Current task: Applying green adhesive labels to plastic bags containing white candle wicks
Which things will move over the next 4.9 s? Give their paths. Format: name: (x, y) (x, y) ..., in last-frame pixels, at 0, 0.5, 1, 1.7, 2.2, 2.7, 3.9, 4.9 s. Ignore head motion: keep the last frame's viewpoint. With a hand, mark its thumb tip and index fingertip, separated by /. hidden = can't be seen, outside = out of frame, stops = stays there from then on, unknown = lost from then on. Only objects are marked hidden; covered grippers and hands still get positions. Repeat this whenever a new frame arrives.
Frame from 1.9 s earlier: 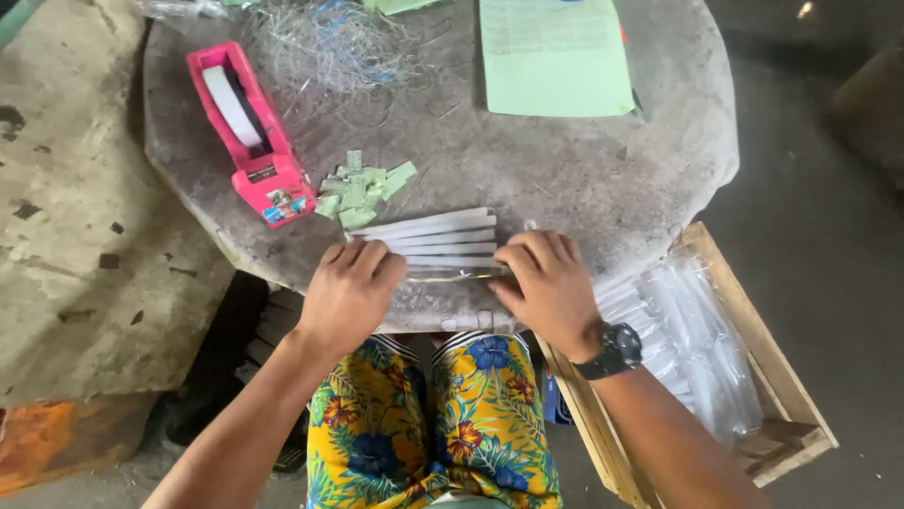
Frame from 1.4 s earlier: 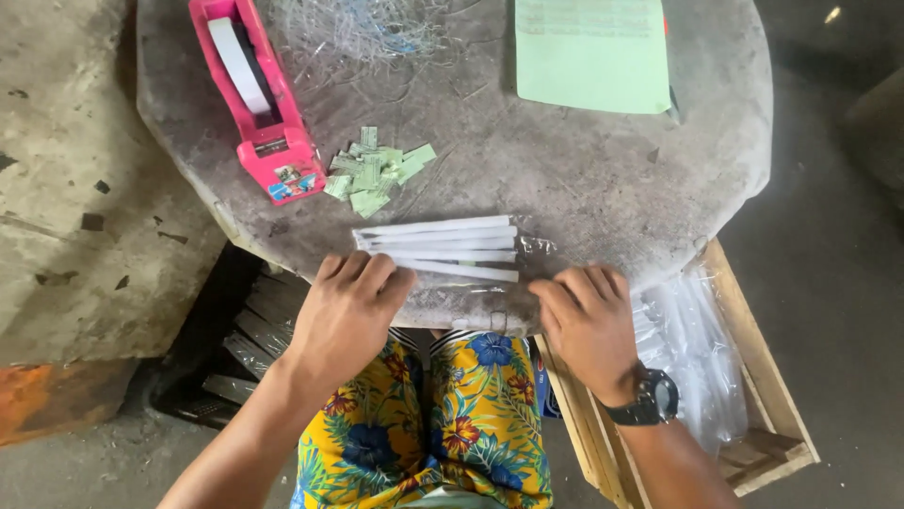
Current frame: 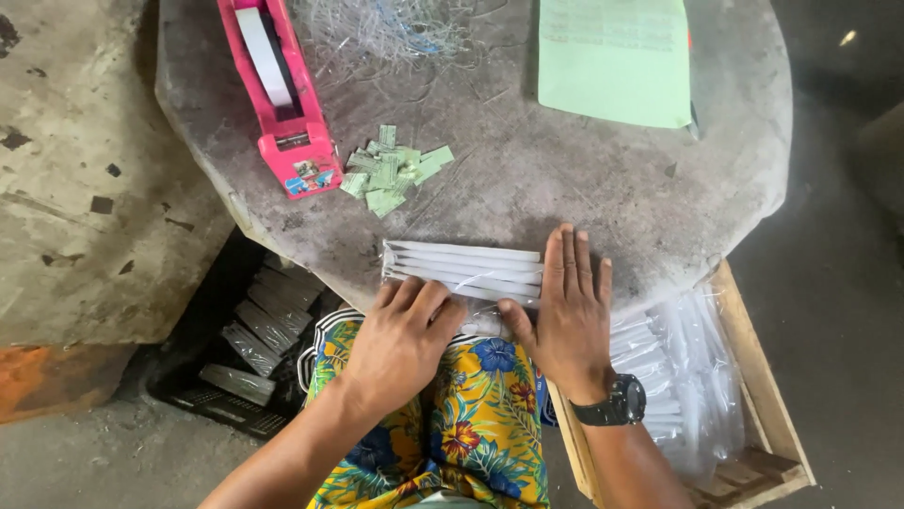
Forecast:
clear bag of white candles: (463, 273) (463, 277) (463, 278) (452, 292) (448, 297) (445, 299) (437, 312) (440, 313)
left hand: (454, 311)/(452, 315) (455, 307)/(451, 316) (461, 332)/(442, 312) (400, 321)/(397, 324) (384, 287)/(373, 292) (357, 276)/(339, 289) (287, 101)/(290, 118) (388, 340)/(388, 342)
right hand: (500, 301)/(553, 235) (524, 325)/(560, 261) (527, 310)/(522, 309) (527, 316)/(521, 318) (515, 282)/(499, 257) (495, 291)/(497, 265) (495, 296)/(494, 274) (489, 293)/(486, 267)

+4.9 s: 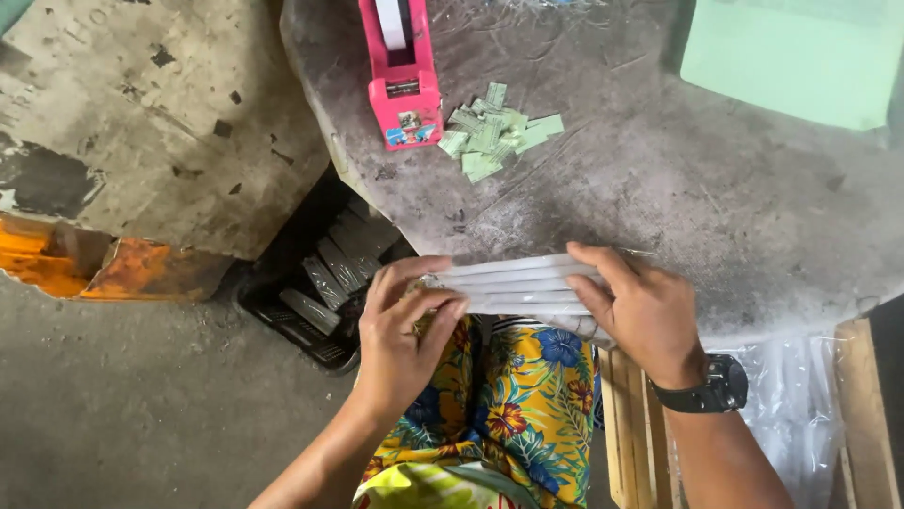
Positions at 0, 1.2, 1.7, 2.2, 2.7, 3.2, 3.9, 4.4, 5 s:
clear bag of white candles: (516, 286) (508, 305) (509, 302) (518, 267) (497, 262) (492, 258) (523, 262) (513, 291) (502, 315)
left hand: (459, 301)/(458, 304) (444, 293)/(433, 319) (414, 274)/(409, 269) (557, 328)/(546, 238) (393, 44)/(389, 86) (411, 121)/(406, 122) (509, 254)/(501, 256) (488, 292)/(485, 275) (462, 299)/(457, 297)
right hand: (571, 276)/(573, 248) (557, 277)/(550, 254) (572, 282)/(570, 253) (566, 249)/(566, 230) (573, 248)/(570, 236) (569, 250)/(563, 233) (565, 247)/(559, 235) (545, 260)/(536, 251) (559, 270)/(546, 259)

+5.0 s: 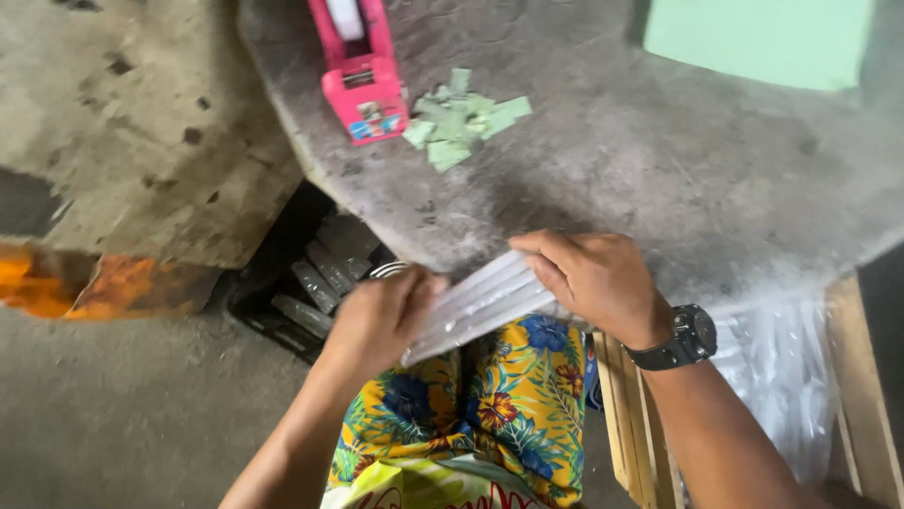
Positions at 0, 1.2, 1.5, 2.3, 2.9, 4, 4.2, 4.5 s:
clear bag of white candles: (477, 304) (549, 221) (554, 217) (558, 209) (552, 215) (551, 209) (549, 215) (535, 254)
left hand: (436, 291)/(433, 289) (513, 305)/(513, 297) (515, 304)/(517, 302) (519, 277)/(507, 275) (525, 294)/(516, 299) (532, 291)/(522, 288) (523, 290)/(513, 287) (511, 327)/(500, 331)
right hand: (530, 254)/(518, 244) (518, 359)/(547, 299) (510, 301)/(521, 292) (533, 295)/(539, 309) (564, 294)/(556, 290) (550, 288)/(552, 278) (542, 303)/(548, 295) (526, 343)/(557, 300)

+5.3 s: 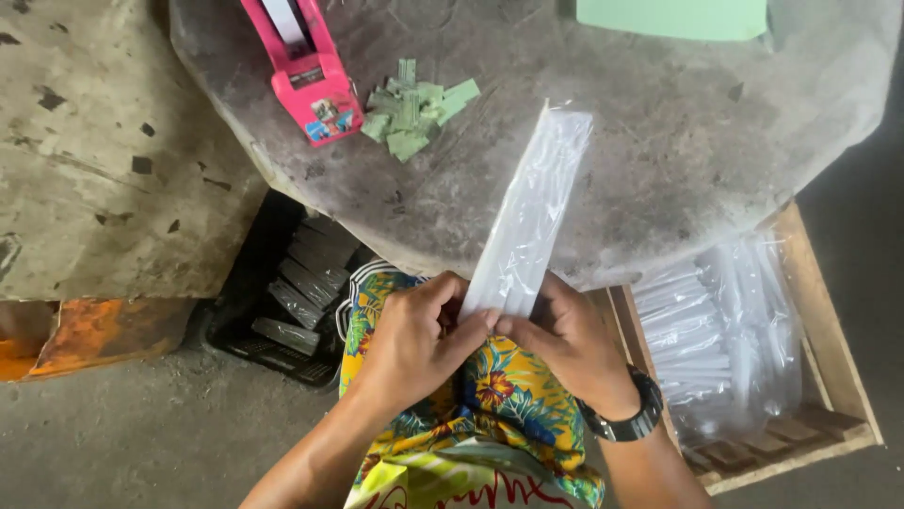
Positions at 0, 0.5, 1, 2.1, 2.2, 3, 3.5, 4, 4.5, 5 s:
clear bag of white candles: (527, 215) (517, 127) (523, 123) (524, 140) (524, 139) (527, 111) (530, 115) (535, 114) (599, 123) (578, 163)
left hand: (488, 317)/(472, 313) (299, 125)/(294, 124) (290, 24)/(297, 45) (518, 224)/(520, 228) (520, 216)/(521, 220) (512, 199)/(508, 182) (507, 164)/(479, 114) (499, 142)/(462, 115) (503, 180)/(495, 198) (466, 239)/(444, 184)
right hand: (499, 318)/(503, 302) (497, 220)/(505, 223) (504, 217)/(503, 216) (518, 205)/(516, 203) (516, 203)/(513, 203) (514, 199)/(514, 199) (512, 205)/(509, 202) (508, 217)/(506, 207) (519, 195)/(523, 196) (570, 189)/(550, 182)

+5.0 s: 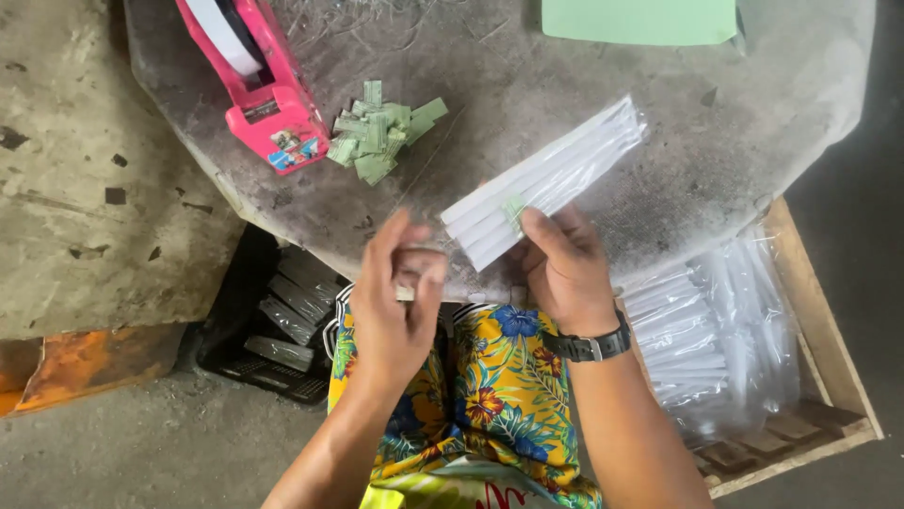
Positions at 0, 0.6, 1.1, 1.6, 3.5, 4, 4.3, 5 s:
clear bag of white candles: (544, 184) (560, 247) (309, 366) (291, 319) stops
clear bag of white candles: hidden hidden hidden hidden (784, 238) (690, 293) (518, 336) (526, 359)
left hand: (429, 269)/(403, 215) (414, 341)/(416, 318) (288, 375)/(291, 375) (300, 345)/(308, 349) unknown
right hand: (538, 209)/(518, 203) (489, 275)/(483, 259) (468, 219)/(479, 211) (435, 212)/(453, 208) (827, 249)/(821, 258) (734, 310)/(738, 295) (565, 364)/(546, 326) (546, 369)/(521, 322)

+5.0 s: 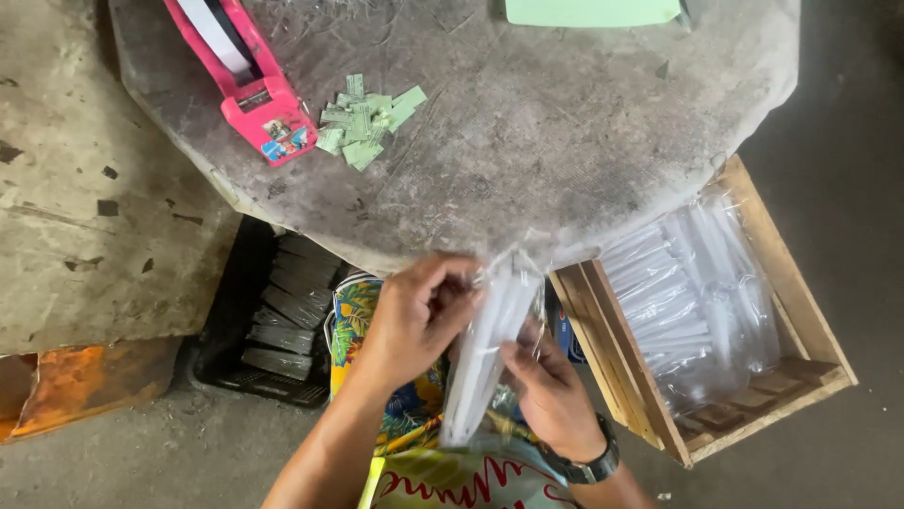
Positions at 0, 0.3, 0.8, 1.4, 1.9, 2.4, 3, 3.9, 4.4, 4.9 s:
clear bag of white candles: (489, 344) (493, 347) (524, 170) (534, 168) (518, 176) (509, 278) (465, 399) (462, 400) (460, 408) (464, 395)
small green paper label: hidden hidden hidden hidden hidden (412, 133) (456, 327) (450, 361) (455, 370) (469, 422)
left hand: (480, 294)/(479, 265) (507, 328)/(484, 268) (386, 123)/(389, 110) (391, 101)/(392, 102) (387, 124)/(386, 108) (411, 144)/(408, 135) (461, 312)/(449, 317) (442, 344)/(435, 343) (452, 372)/(447, 365) (456, 355)/(437, 356)
right hand: (508, 351)/(484, 311) (505, 341)/(496, 317) (553, 153)/(522, 147) (563, 130)/(517, 130) (551, 144)/(514, 145) (527, 253)/(493, 248) (479, 381)/(447, 367) (486, 389)/(470, 366) (477, 386)/(464, 361) (469, 393)/(451, 354)

